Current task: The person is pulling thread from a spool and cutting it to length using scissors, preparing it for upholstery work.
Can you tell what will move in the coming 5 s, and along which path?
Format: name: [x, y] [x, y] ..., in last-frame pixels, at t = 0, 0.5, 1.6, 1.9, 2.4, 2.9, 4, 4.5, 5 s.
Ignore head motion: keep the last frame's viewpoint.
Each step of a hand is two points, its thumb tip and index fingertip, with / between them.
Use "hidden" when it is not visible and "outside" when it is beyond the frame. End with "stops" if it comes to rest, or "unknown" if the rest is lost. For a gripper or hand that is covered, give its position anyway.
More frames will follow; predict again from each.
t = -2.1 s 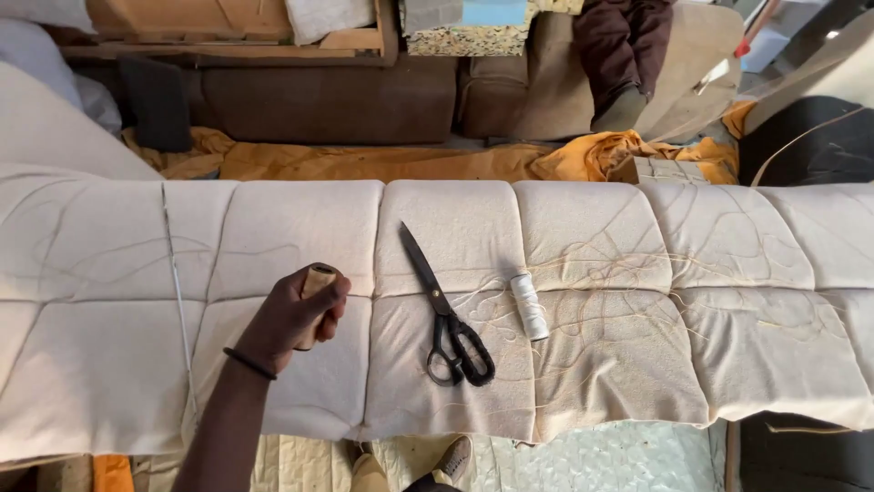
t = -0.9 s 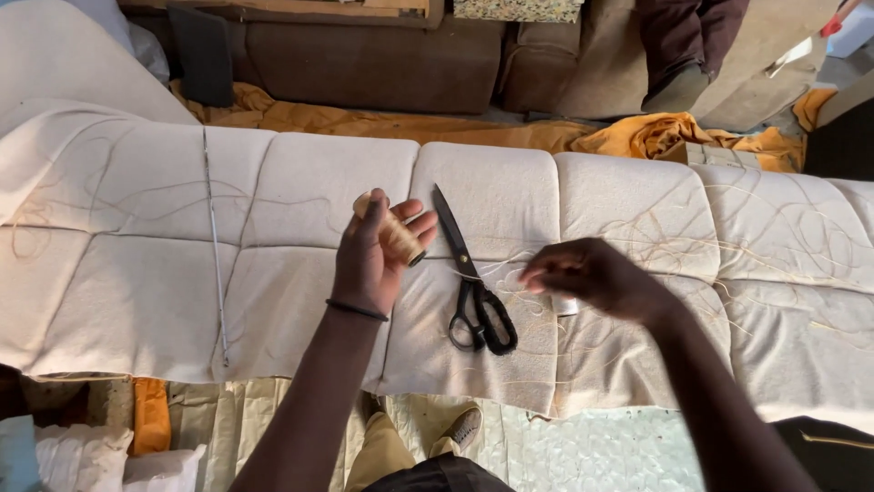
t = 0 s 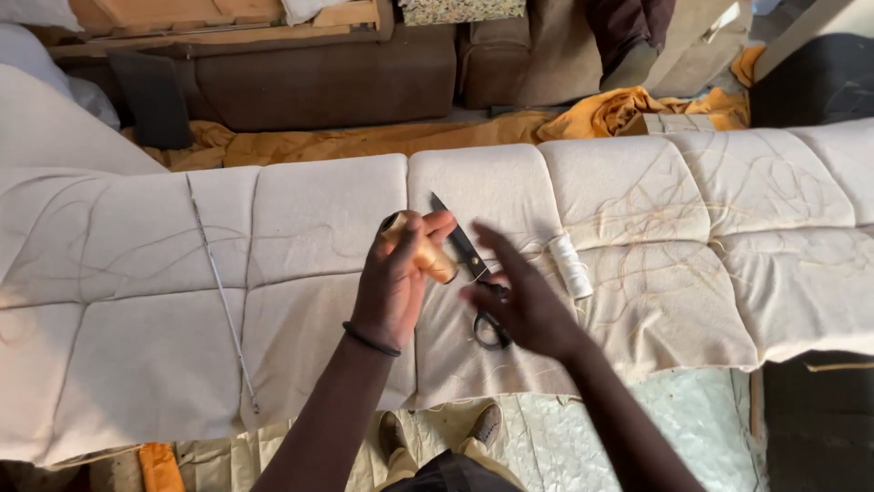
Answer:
tan thread spool: [421, 249] [390, 260] [446, 258] [425, 267] [370, 284] [352, 212] [377, 251] [384, 294] [371, 295]
large black scissors: [479, 271] [479, 271] [479, 271] [479, 271] [486, 271] [507, 400] [410, 204] [435, 203] [471, 193]
left hand: [413, 215]/[417, 218] [393, 219]/[391, 232] [477, 257]/[465, 252] [449, 263]/[439, 262] [397, 306]/[377, 279] [363, 233]/[363, 209] [384, 273]/[382, 226] [379, 317]/[390, 287] [370, 321]/[369, 291]
right hand: [468, 285]/[477, 220] [540, 252]/[533, 248] [476, 288]/[468, 266] [494, 265]/[489, 266] [493, 335]/[514, 315] [528, 429]/[513, 430] [384, 270]/[408, 245] [425, 265]/[448, 241] [491, 246]/[507, 228]

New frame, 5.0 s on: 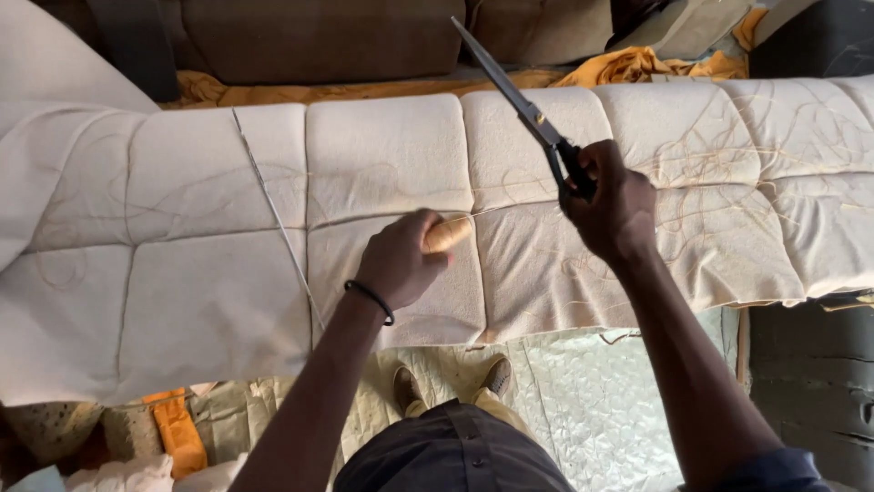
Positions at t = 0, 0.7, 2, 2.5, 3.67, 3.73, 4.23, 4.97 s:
tan thread spool: [444, 236] [409, 148] [378, 183] [413, 167] [452, 239] [444, 235] [466, 229] [552, 196]
large black scissors: [545, 133] [652, 154] [482, 233] [500, 210] stops
left hand: [446, 262]/[439, 233] [425, 151]/[419, 144] [389, 177]/[389, 168] [424, 163]/[421, 145] [475, 245]/[450, 252] [467, 249]/[461, 246] [499, 230]/[465, 221] [582, 202]/[567, 214]
right hand: [565, 186]/[586, 166] [624, 228]/[646, 224] [482, 281]/[493, 254] [509, 233]/[522, 212] [678, 72]/[677, 101] [675, 61]/[677, 87] [682, 56]/[688, 77] [566, 208]/[540, 170]

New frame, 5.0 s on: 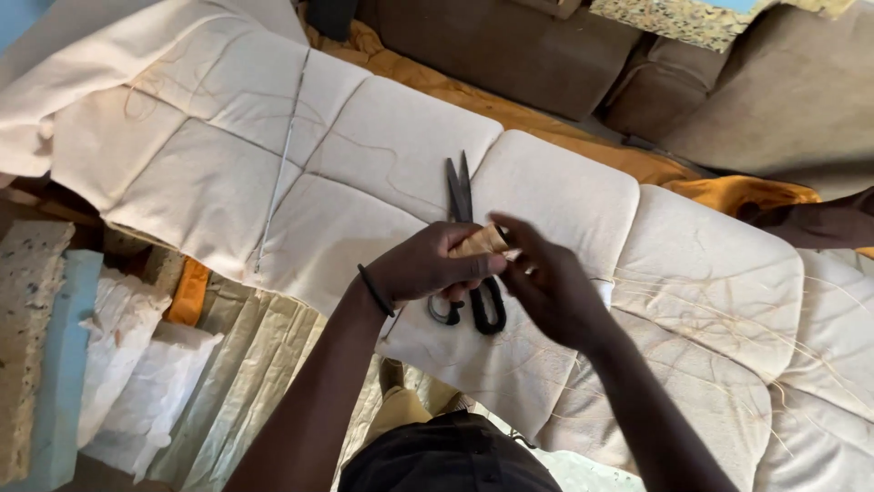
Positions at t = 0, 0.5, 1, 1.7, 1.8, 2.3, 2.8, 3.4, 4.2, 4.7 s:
tan thread spool: [481, 246] [410, 197] [483, 255] [485, 218] [477, 217] [431, 208] [465, 217] [480, 231] [403, 205] [498, 205]
left hand: [503, 267]/[489, 273] [408, 166]/[420, 180] [511, 290]/[497, 281] [502, 191]/[505, 202] [492, 184]/[494, 191] [434, 177]/[429, 181] [476, 193]/[468, 190] [517, 260]/[494, 233] [411, 158]/[413, 184] [541, 200]/[508, 212]
right hand: [502, 269]/[499, 221] [659, 265]/[652, 267] unknown

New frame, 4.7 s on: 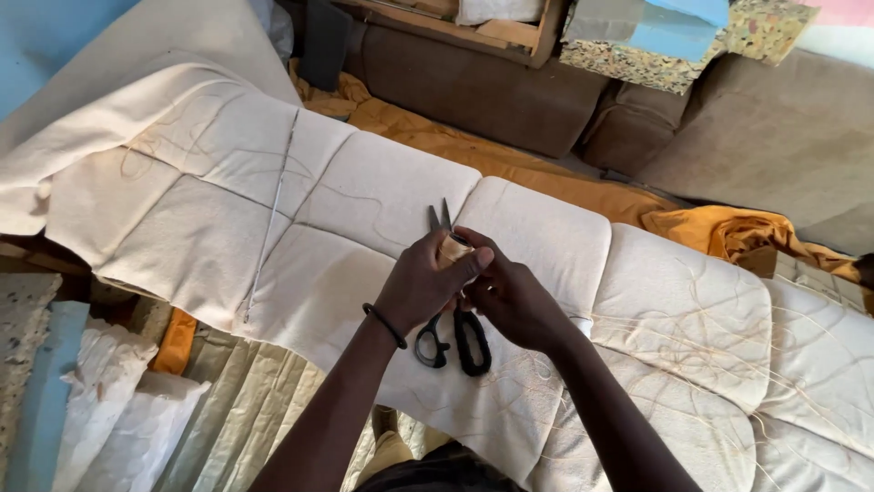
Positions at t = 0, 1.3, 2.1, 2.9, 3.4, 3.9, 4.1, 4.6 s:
tan thread spool: [453, 256] [373, 263] [379, 237] [347, 243] [346, 202] [362, 185] [353, 162] [349, 178]
large black scissors: [451, 298] [451, 298] [451, 298] [451, 298] [447, 296] [384, 399] [381, 415] [342, 331]
left hand: [491, 251]/[465, 260] [393, 224]/[379, 246] [367, 183]/[391, 211] [362, 250]/[369, 237] [361, 204]/[364, 180] [370, 183]/[378, 169] [380, 171]/[351, 146] [341, 144]/[366, 154]

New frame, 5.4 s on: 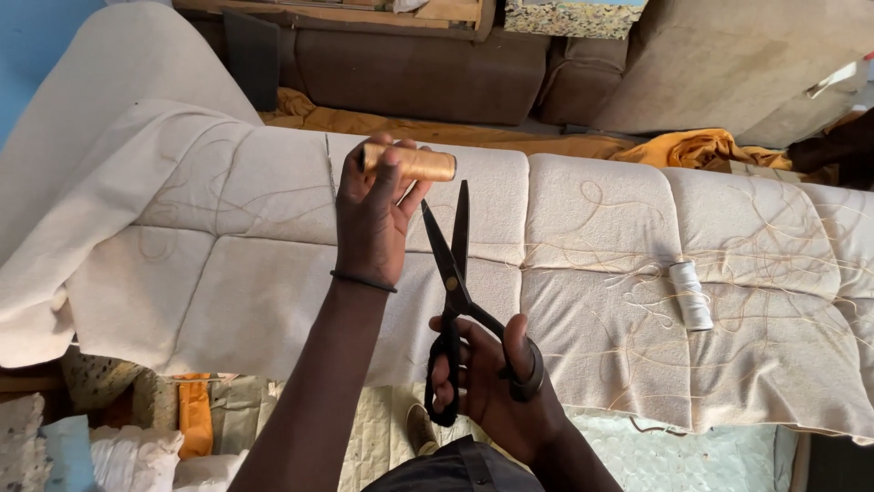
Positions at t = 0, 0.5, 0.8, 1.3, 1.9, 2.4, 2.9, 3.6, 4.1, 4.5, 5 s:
tan thread spool: [408, 163] [414, 175] [403, 205] [419, 234] [416, 233] [463, 235] [494, 269] [500, 273] [486, 273] [514, 279] [593, 250]
large black scissors: [457, 297] [456, 313] [460, 280] [463, 271] [528, 229] [512, 237] stops
left hand: [390, 154]/[388, 142] [386, 159]/[399, 157] [364, 178]/[381, 180] [401, 192]/[420, 204] [428, 203]/[417, 200] [442, 200]/[471, 198] [516, 242]/[527, 231] [539, 299]/[534, 274] [522, 270]/[517, 265] [544, 312]/[527, 297] [630, 268]/[610, 267]
right hand: [522, 320]/[433, 329] [531, 339]/[432, 346] [533, 313]/[434, 311] [526, 316]/[444, 302] [521, 280]/[552, 245] [516, 259]/[517, 211] [508, 254]/[511, 214] [538, 265]/[529, 264] [704, 230]/[704, 239] [846, 180]/[842, 185] [675, 240]/[665, 196]

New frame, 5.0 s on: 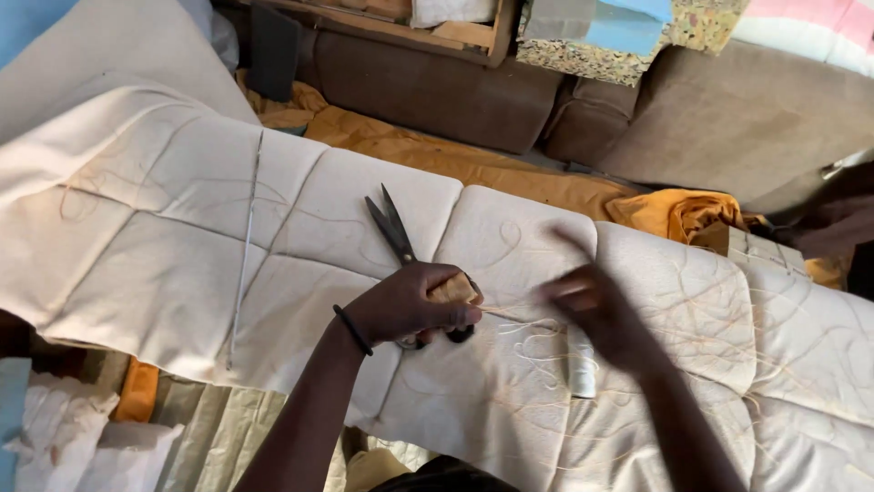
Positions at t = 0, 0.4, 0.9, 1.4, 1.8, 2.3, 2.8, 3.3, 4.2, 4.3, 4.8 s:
tan thread spool: [451, 291] [422, 294] [417, 283] [448, 270] [440, 293] [429, 308] [438, 274] [393, 277] [396, 246] [416, 254] [450, 254]
left hand: [478, 316]/[469, 312] [456, 317]/[445, 318] [443, 291]/[426, 295] [471, 271]/[458, 284] [464, 318]/[450, 313] [448, 331]/[435, 308] [461, 289]/[448, 289] [424, 291]/[414, 286] [419, 227]/[414, 249] [447, 242]/[440, 266] [488, 269]/[458, 269]
right hand: [559, 297]/[566, 250] [570, 258]/[558, 259] [729, 228]/[736, 235] [471, 301]/[465, 272] [529, 251]/[523, 249] [646, 219]/[631, 209] [528, 276]/[534, 226] [549, 243]/[535, 240] unknown

